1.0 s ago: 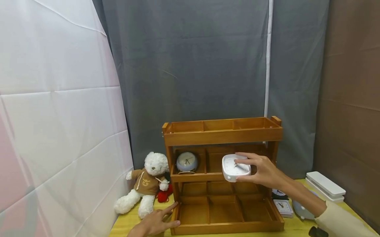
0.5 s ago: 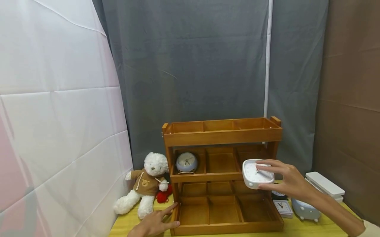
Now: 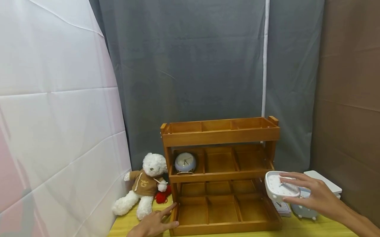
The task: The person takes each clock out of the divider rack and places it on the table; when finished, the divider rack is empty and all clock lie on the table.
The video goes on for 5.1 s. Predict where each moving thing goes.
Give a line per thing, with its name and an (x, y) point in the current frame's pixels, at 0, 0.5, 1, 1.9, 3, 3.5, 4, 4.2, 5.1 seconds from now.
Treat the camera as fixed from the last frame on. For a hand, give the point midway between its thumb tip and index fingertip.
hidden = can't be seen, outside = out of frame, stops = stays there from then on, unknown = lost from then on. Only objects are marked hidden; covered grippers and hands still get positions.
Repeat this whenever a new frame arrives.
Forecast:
white square alarm clock: (281, 186) (300, 208) (303, 221) (297, 225) (290, 226) stops
right hand: (273, 190) (287, 210) (291, 218) (288, 225) (278, 211) (264, 199) (247, 182) (239, 176) (201, 162)

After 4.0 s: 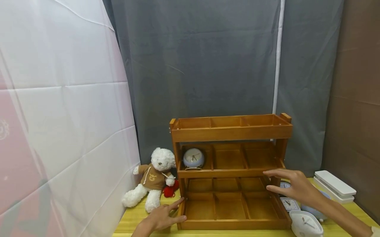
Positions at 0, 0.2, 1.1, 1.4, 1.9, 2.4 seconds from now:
right hand: (256, 180) (248, 173) (209, 158) (200, 155) (187, 158) (181, 160)

